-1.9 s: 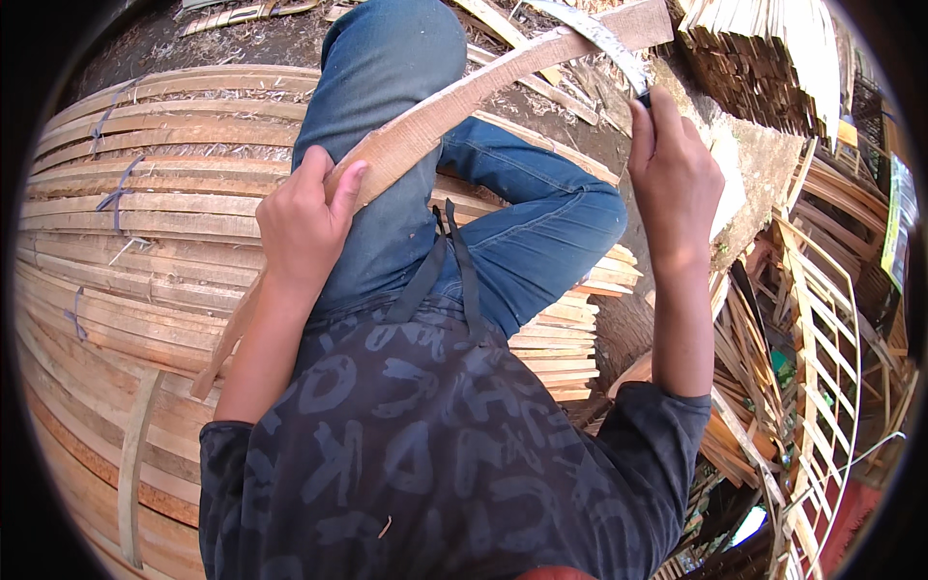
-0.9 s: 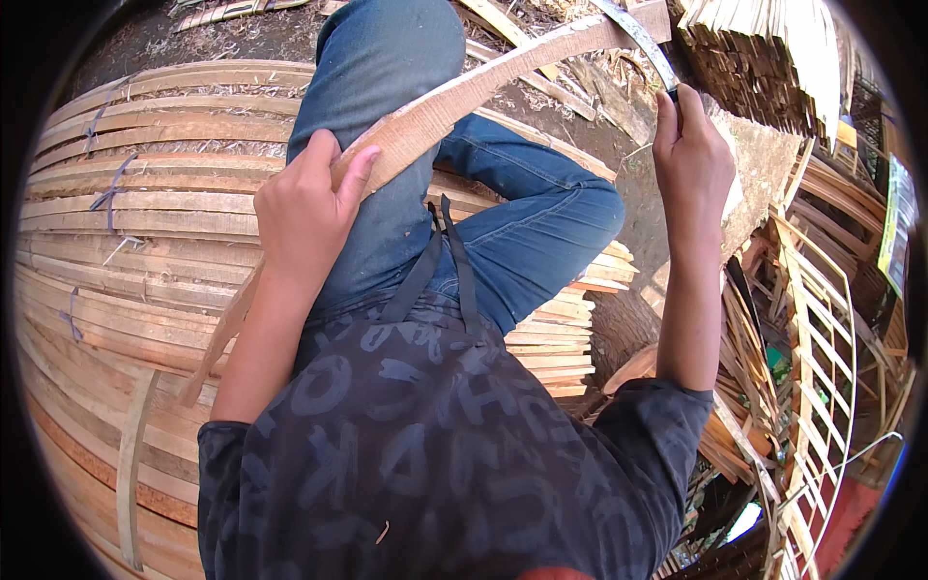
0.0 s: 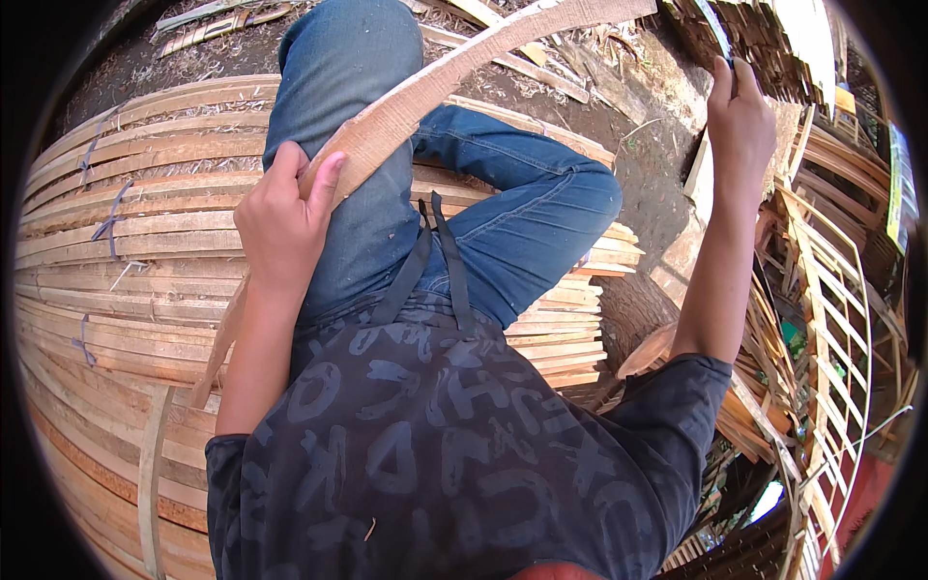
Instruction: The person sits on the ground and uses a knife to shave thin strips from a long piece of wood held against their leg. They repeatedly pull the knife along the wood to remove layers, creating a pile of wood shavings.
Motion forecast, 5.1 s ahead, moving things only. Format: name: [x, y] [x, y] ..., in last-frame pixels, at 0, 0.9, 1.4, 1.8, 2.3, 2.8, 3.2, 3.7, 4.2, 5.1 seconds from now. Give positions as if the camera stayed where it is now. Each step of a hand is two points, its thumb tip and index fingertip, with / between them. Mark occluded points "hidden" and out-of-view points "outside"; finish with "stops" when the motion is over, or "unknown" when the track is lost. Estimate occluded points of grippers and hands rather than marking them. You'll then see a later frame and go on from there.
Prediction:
curved knife with black handle: [721, 35] [784, 76] [623, 30] [653, 23] [714, 49] [650, 31] [643, 21] [718, 57] [657, 27] [706, 16]
right hand: [713, 66]/[723, 72] [771, 110]/[773, 110] [637, 65]/[654, 61] [671, 66]/[685, 77] [703, 92]/[708, 95] [661, 70]/[674, 76] [643, 63]/[662, 75] [729, 103]/[733, 107] [665, 62]/[688, 80] [728, 65]/[746, 91]

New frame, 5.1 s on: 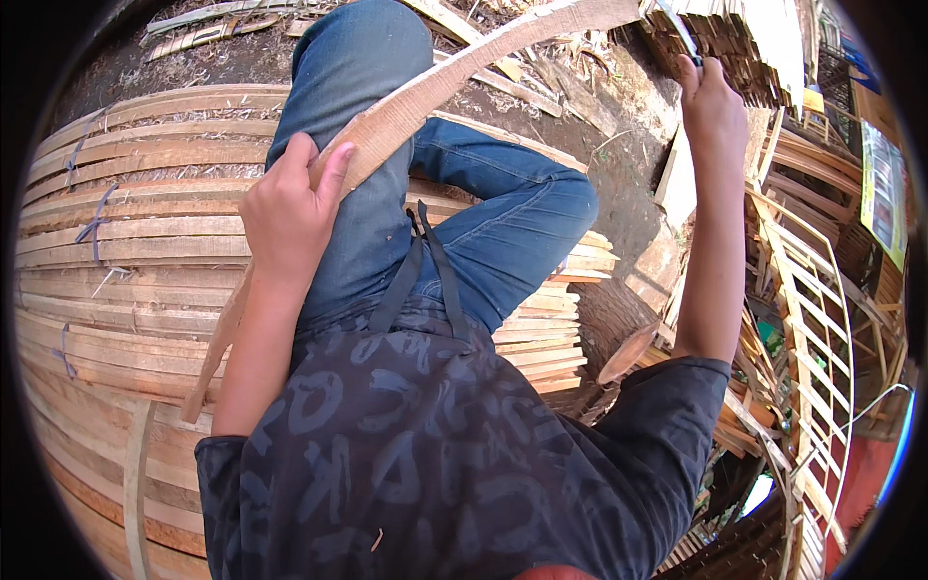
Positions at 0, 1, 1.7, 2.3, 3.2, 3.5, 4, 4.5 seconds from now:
long shaped wooden slat: [365, 142] [337, 182] [363, 185] [352, 176] [347, 179] [349, 180] [354, 175] [355, 173]
curved knife with black handle: [684, 36] [619, 146] [607, 71] [599, 40] [597, 37] [605, 32] [656, 47] [699, 57]
left hand: [353, 147]/[316, 168] [327, 213]/[301, 219] [335, 209]/[314, 204] [318, 198]/[303, 198] [322, 196]/[303, 196] [323, 200]/[305, 200] [330, 196]/[309, 192] [333, 193]/[307, 189]
right hand: [703, 81]/[718, 104] [594, 172]/[585, 173] [608, 113]/[621, 108] [594, 69]/[610, 70] [585, 71]/[601, 84] [594, 60]/[610, 81] [640, 74]/[630, 86] [671, 79]/[665, 91]

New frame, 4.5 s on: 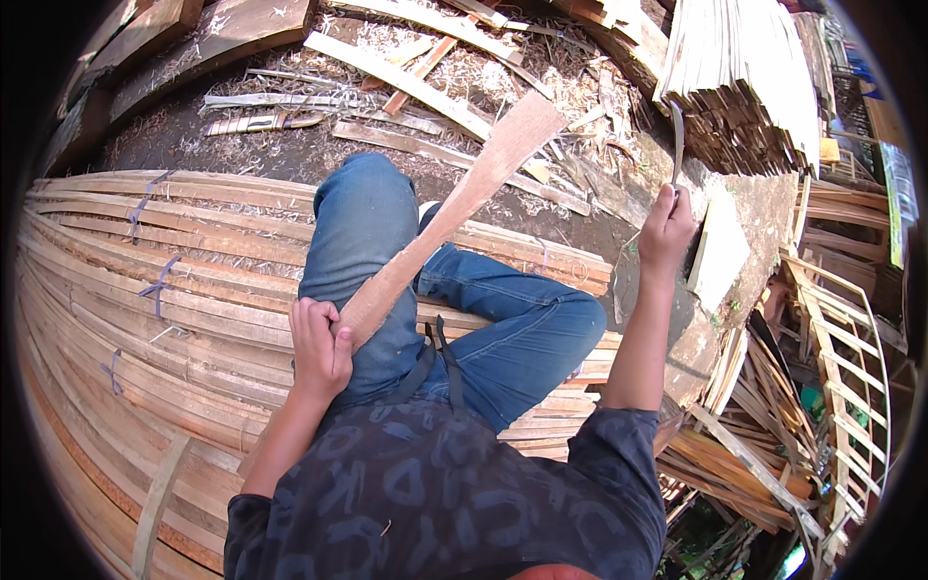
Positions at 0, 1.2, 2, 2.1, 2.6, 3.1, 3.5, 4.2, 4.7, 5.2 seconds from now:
curved knife with black handle: [679, 152] [562, 164] [553, 150] [652, 129] [656, 131] [538, 170] [557, 173] [525, 186] [581, 248] [512, 187]
left hand: [350, 325]/[332, 316] [364, 320]/[343, 310] [356, 322]/[336, 315] [357, 323]/[337, 314] [354, 321]/[335, 313] [355, 318]/[334, 309] [367, 317]/[345, 307] [361, 318]/[338, 308] [365, 326]/[334, 313] [322, 338]/[311, 349]
right hand: [651, 186]/[648, 198] [572, 190]/[595, 193] [585, 173]/[600, 187] [658, 164]/[662, 184] [657, 165]/[661, 186] [550, 194]/[578, 199] [565, 198]/[589, 205] [549, 209]/[573, 222] [562, 262]/[559, 281] [532, 212]/[540, 219]

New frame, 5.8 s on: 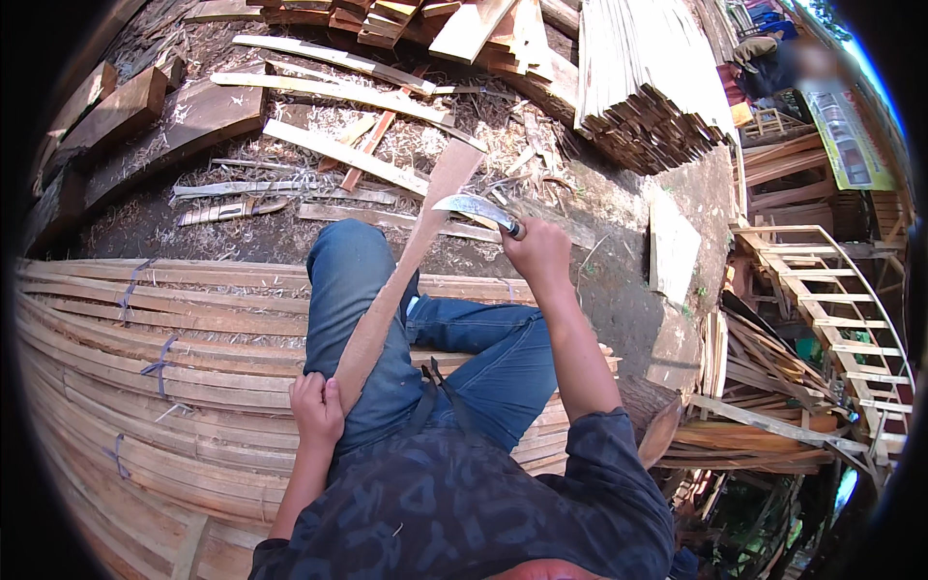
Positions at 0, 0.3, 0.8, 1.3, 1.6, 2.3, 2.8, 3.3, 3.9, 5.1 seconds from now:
long shaped wooden slat: [361, 352] [360, 342] [356, 343] [359, 350] [360, 353] [352, 356] [361, 352] [365, 346] [356, 338] [323, 358]
curved knife with black handle: [489, 212] [479, 184] [507, 170] [481, 197] [550, 154] [455, 212] [503, 162] [576, 128] [490, 281] [532, 264]
left hand: [333, 378]/[326, 395] [331, 370]/[327, 387] [331, 371]/[325, 389] [333, 375]/[327, 392] [331, 375]/[325, 392] [329, 377]/[323, 395] [335, 371]/[328, 390] [339, 369]/[331, 389] [331, 374]/[321, 395] [288, 371]/[280, 395]
right hand: [507, 222]/[523, 231] [505, 195]/[514, 200] [528, 199]/[537, 203] [503, 205]/[513, 215] [552, 183]/[558, 191] [498, 202]/[508, 207] [519, 180]/[526, 183] [565, 161]/[569, 169] [470, 289]/[480, 311] [522, 290]/[518, 292]

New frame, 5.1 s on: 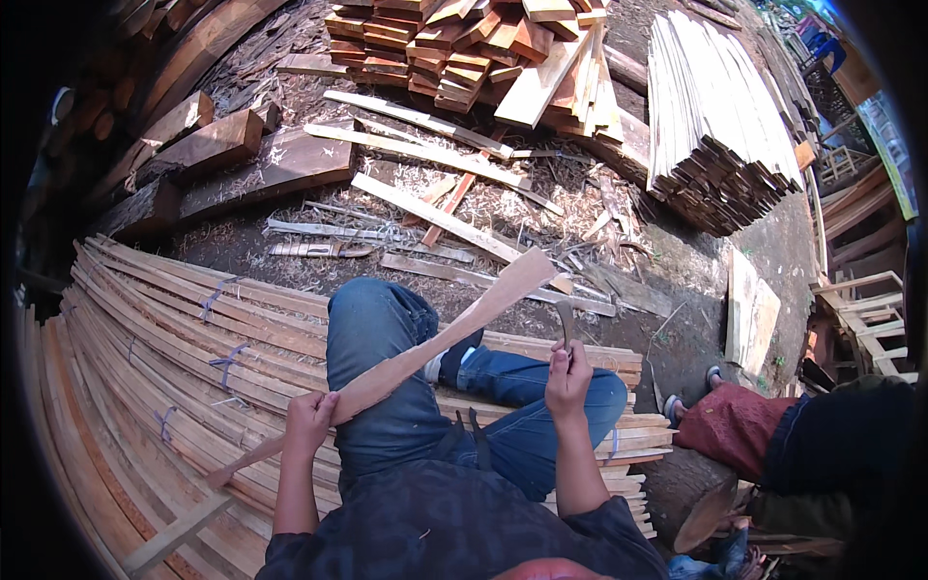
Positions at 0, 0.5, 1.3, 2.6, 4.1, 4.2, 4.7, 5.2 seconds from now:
long shaped wooden slat: [367, 389] [355, 392] [354, 389] [351, 384] [353, 390] [352, 388] [345, 399] [338, 400]
curved knife with black handle: [567, 323] [552, 294] [554, 285] [544, 283] [604, 340] [580, 343] [517, 310] [550, 308]
left hand: [332, 393]/[322, 411] [320, 394]/[310, 417] [319, 388]/[309, 415] [314, 379]/[305, 411] [334, 413]/[311, 395] [338, 428]/[314, 395] [310, 431]/[311, 405] [316, 419]/[315, 406]
right hand: [553, 348]/[552, 351] [558, 330]/[568, 318] [558, 315]/[567, 302] [551, 315]/[561, 310] [588, 369]/[588, 375] [563, 365]/[563, 371] [514, 343]/[519, 338] [551, 340]/[561, 332]

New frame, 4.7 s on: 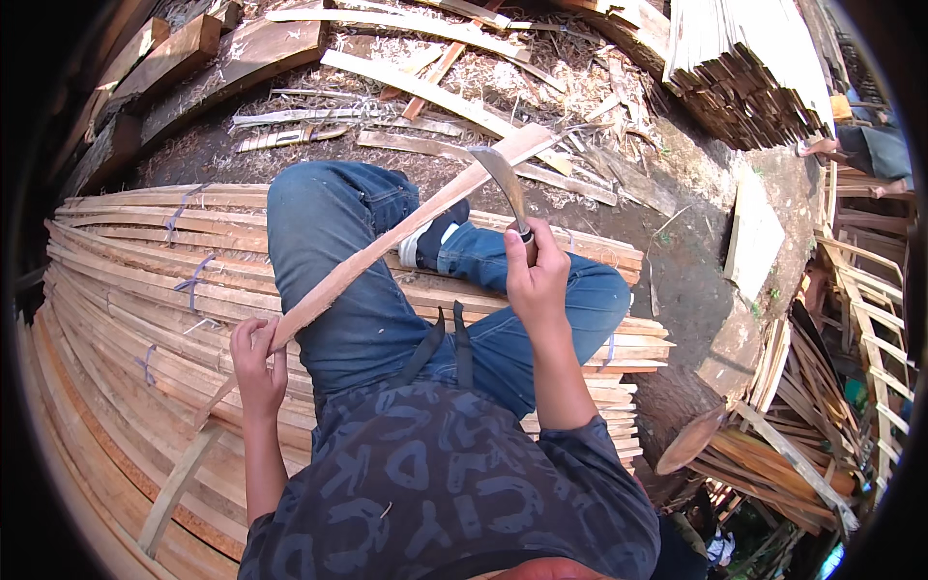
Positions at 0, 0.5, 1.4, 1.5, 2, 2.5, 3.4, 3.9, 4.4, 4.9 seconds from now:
long shaped wooden slat: [312, 304] [304, 305] [317, 303] [321, 304] [326, 304] [325, 300] [325, 308] [329, 297] stops
curved knife with black handle: [513, 191] [556, 193] [546, 175] [555, 175] [599, 153] [654, 159] [579, 153] [562, 157] [563, 160] [618, 157]
left hand: [276, 347]/[274, 318] [282, 332]/[280, 317] [286, 334]/[284, 313] [288, 334]/[286, 313] [290, 336]/[288, 312] [288, 333]/[285, 309] [306, 334]/[295, 311] [293, 330]/[291, 310] stops
right hand: [507, 232]/[515, 226] [555, 233]/[568, 223] [561, 215]/[574, 208] [569, 216]/[583, 210] [609, 202]/[625, 200] [631, 206]/[639, 200] [581, 195]/[592, 186] [572, 194]/[584, 188] [582, 196]/[599, 209] [613, 197]/[625, 214]

